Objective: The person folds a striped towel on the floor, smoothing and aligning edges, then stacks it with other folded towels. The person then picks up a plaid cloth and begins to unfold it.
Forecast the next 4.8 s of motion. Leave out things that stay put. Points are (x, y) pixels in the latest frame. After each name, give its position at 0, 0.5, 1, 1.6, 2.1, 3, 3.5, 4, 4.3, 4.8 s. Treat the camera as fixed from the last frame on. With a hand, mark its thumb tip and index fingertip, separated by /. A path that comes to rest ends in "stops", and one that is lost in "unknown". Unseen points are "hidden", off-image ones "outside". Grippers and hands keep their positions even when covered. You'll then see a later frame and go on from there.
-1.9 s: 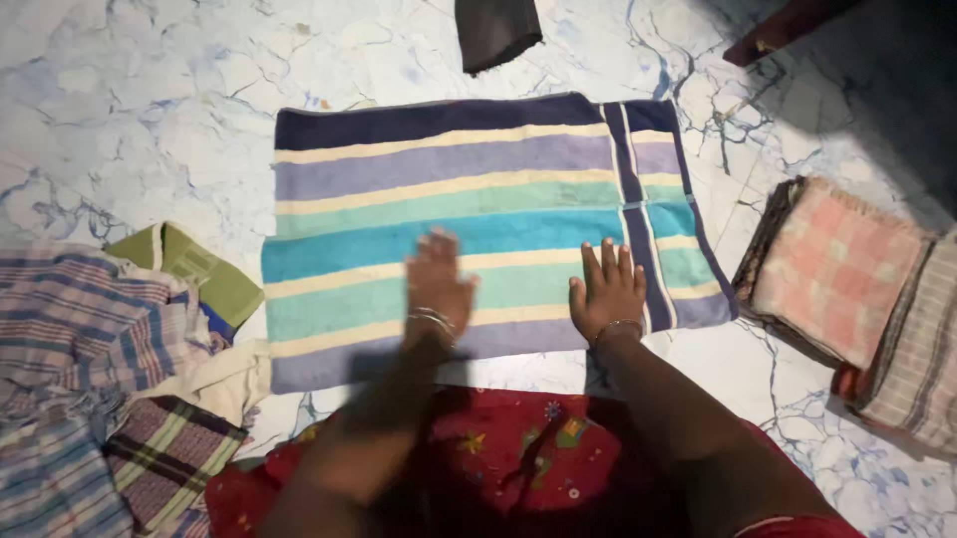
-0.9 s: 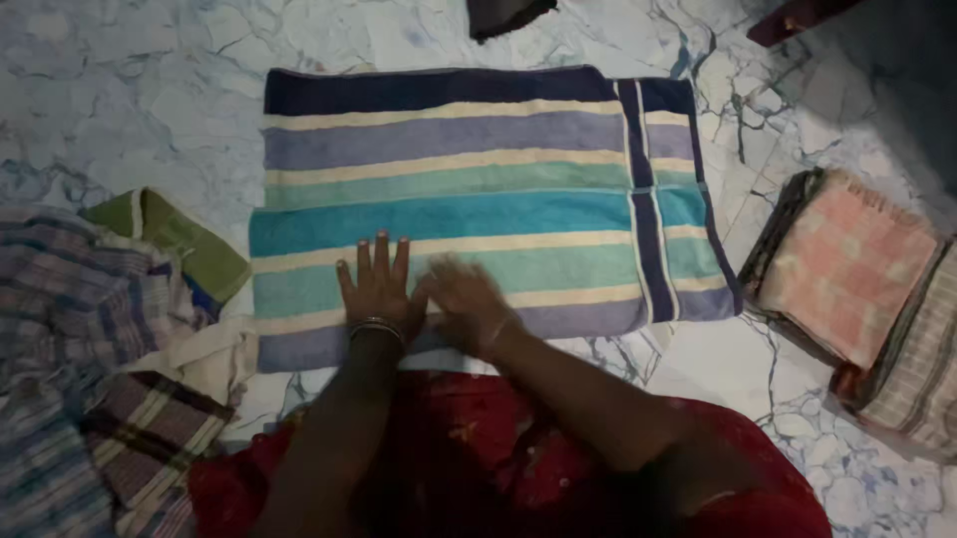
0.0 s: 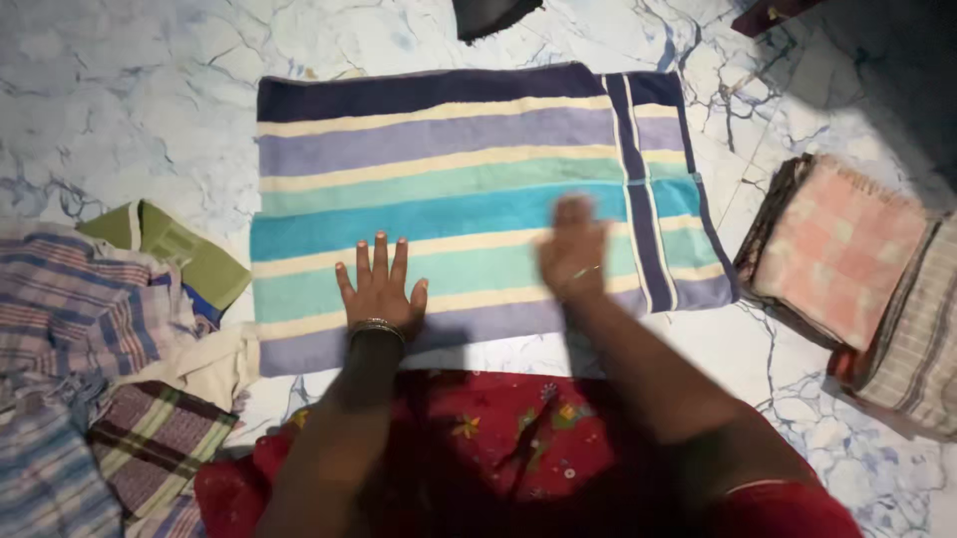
striped towel (navy, teal, lavender): (481, 209) (481, 209) (481, 209) (481, 209) (481, 209) (465, 249) (461, 219) (464, 118) (466, 213) (466, 230)
left hand: (421, 283)/(401, 241) (421, 283)/(401, 240) (420, 282)/(400, 238) (419, 278)/(400, 236) (419, 285)/(399, 238) (257, 315)/(276, 305) (123, 38)/outside (234, 201)/(259, 189) (275, 324)/(294, 307) (246, 344)/(254, 328)
right hand: (533, 244)/(559, 199) (533, 267)/(543, 224) (558, 251)/(591, 215) (542, 250)/(553, 207) (620, 316)/(612, 254) (651, 317)/(635, 305) (850, 113)/(835, 67) (694, 204)/(676, 198) (663, 270)/(643, 254) (709, 303)/(699, 281)

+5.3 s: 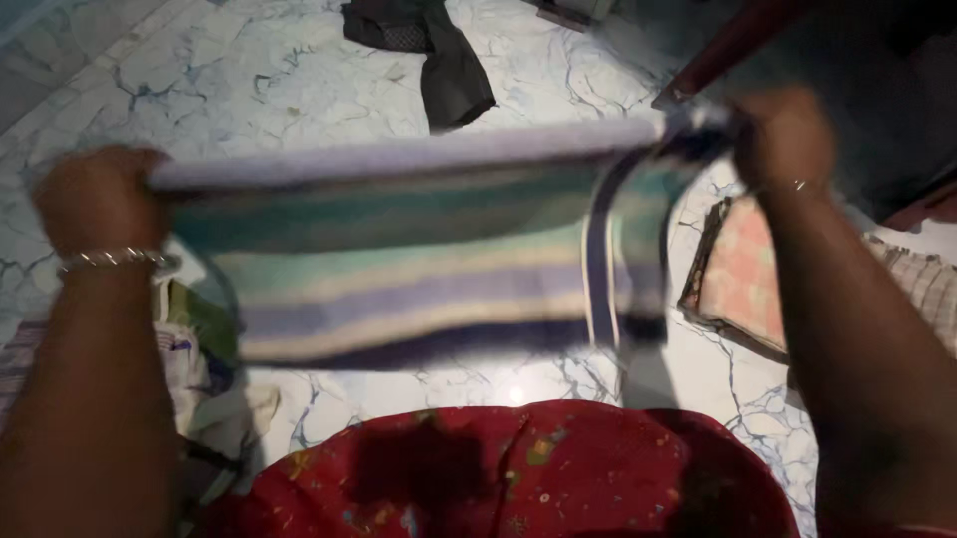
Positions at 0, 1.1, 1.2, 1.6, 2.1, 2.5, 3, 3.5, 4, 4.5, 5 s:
striped towel (navy, teal, lavender): (441, 239) (454, 297) (449, 294) (443, 288) (446, 287) (445, 291) (444, 288) (450, 292) (448, 288) stops
left hand: (149, 186)/(156, 167) (297, 382)/(303, 365) (372, 346)/(365, 308) (476, 344)/(433, 284) stops
right hand: (745, 127)/(729, 118) (645, 328)/(650, 326) (626, 285)/(629, 283) (570, 226)/(583, 214) (526, 245)/(524, 237) (532, 240)/(539, 236) (527, 249)/(533, 252) (639, 200)/(653, 186) (634, 254)/(631, 252) (628, 268)/(635, 273) (657, 247)/(673, 229)

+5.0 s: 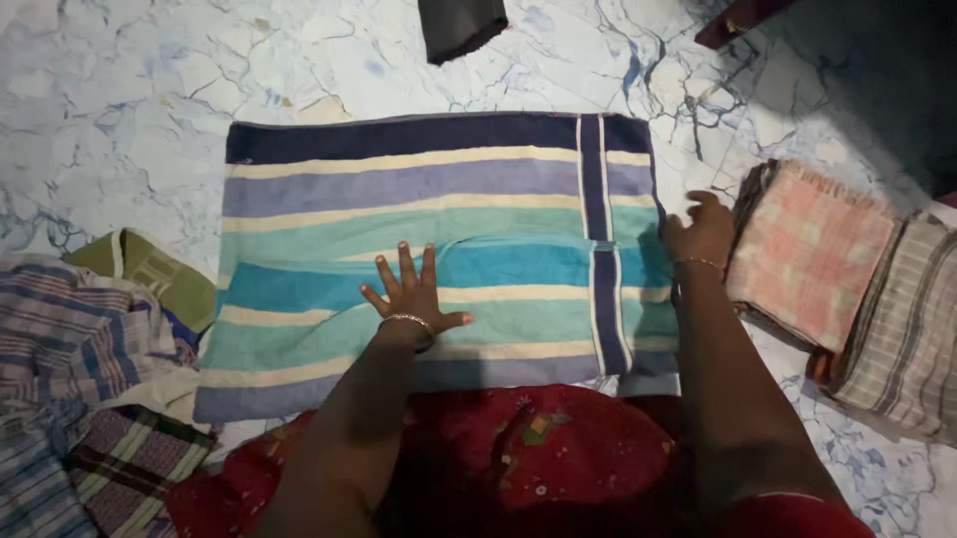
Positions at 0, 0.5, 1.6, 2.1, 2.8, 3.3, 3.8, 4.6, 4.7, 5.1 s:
striped towel (navy, teal, lavender): (440, 254) (449, 256) (449, 256) (449, 256) (456, 267) (460, 273) (453, 248) stops
left hand: (472, 323)/(428, 249) (475, 322)/(429, 248) (338, 278)/(321, 251) (352, 297)/(328, 258) (263, 378)/(290, 345) (225, 328)/(232, 319) (409, 268)/(394, 220) (389, 297)/(354, 249) (393, 309)/(357, 256) (399, 324)/(358, 255)
right hand: (675, 219)/(695, 200) (510, 299)/(513, 256) (522, 294)/(520, 253) (517, 296)/(517, 256) (662, 341)/(633, 323) (731, 256)/(728, 233) (462, 238)/(456, 205) (620, 236)/(636, 203) (623, 241)/(640, 208) (425, 319)/(410, 288)

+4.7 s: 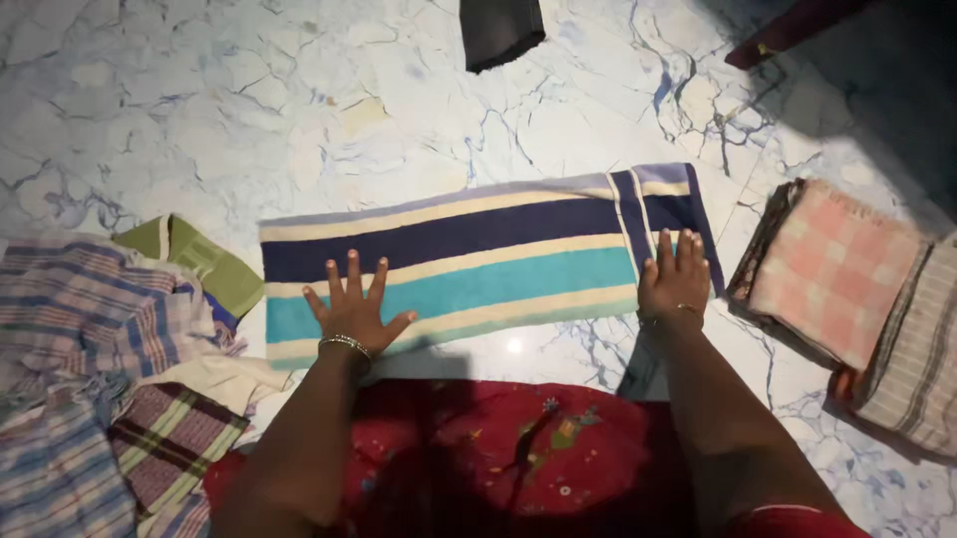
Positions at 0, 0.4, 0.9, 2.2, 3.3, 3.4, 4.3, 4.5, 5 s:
striped towel (navy, teal, lavender): (486, 265) (486, 265) (486, 265) (486, 265) (489, 274) (488, 282) (510, 382) (508, 351) (495, 270)
left hand: (415, 317)/(382, 262) (420, 331)/(382, 260) (424, 327)/(381, 257) (459, 281)/(453, 236) (393, 277)/(371, 234) (390, 282)/(371, 239) (353, 333)/(362, 309) (324, 298)/(332, 267) (326, 322)/(327, 305)
right hand: (648, 262)/(667, 230) (447, 329)/(435, 298) (571, 257)/(591, 223) (507, 287)/(509, 245) (604, 236)/(593, 198) (601, 254)/(596, 216) (664, 374)/(665, 353) (695, 322)/(694, 304) (671, 316)/(672, 304)

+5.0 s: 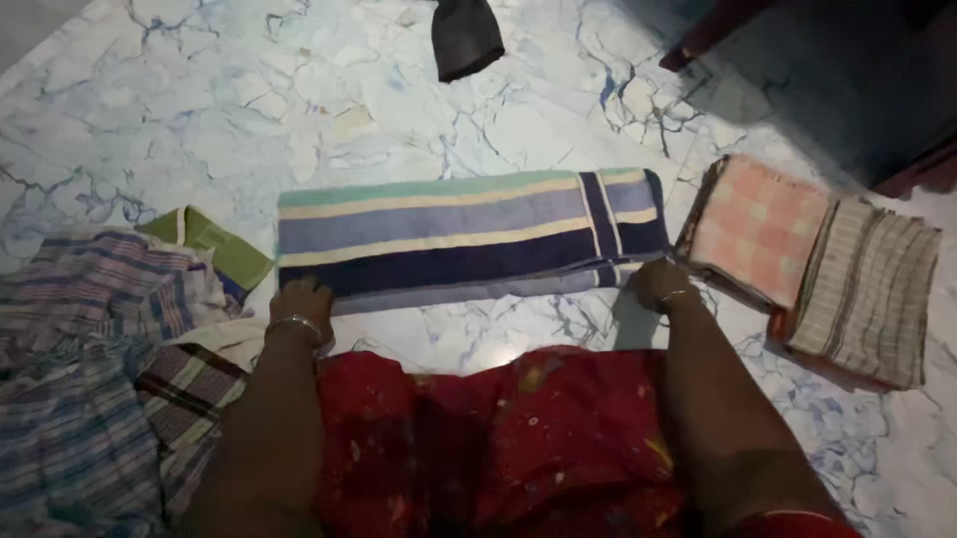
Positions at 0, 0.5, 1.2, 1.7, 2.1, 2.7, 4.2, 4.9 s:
striped towel (navy, teal, lavender): (471, 239) (468, 245) (473, 247) (470, 253) stops
left hand: (323, 293)/(324, 279) (324, 309)/(333, 275) (312, 281)/(313, 267) (302, 299)/(303, 295) (327, 328)/(318, 317) (431, 346)/(410, 274) stops
right hand: (635, 283)/(636, 273) (647, 265)/(672, 247) (668, 244)/(676, 235) (652, 293)/(651, 285) (649, 288)/(662, 284) (493, 307)/(490, 270) (484, 280)/(491, 246) (544, 251)/(558, 221)

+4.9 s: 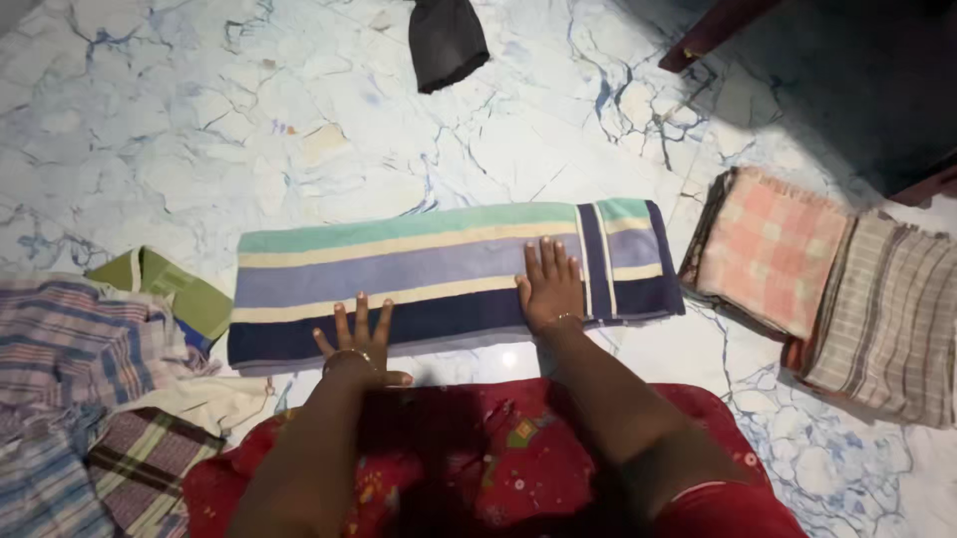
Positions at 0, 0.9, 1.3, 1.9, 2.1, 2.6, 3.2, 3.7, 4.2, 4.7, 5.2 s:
left hand: (412, 386)/(388, 302) (386, 289)/(355, 254) (311, 282)/(261, 265) (386, 252)/(357, 222) (303, 267)/(265, 243) (427, 287)/(406, 248) stops
right hand: (531, 274)/(545, 240) (528, 281)/(531, 245) (526, 280)/(529, 246) (530, 280)/(531, 245) (528, 280)/(528, 246) (529, 281)/(530, 247) (414, 304)/(403, 266) (586, 234)/(603, 201) (440, 313)/(435, 272) (538, 273)/(555, 233) (574, 260)/(603, 227)

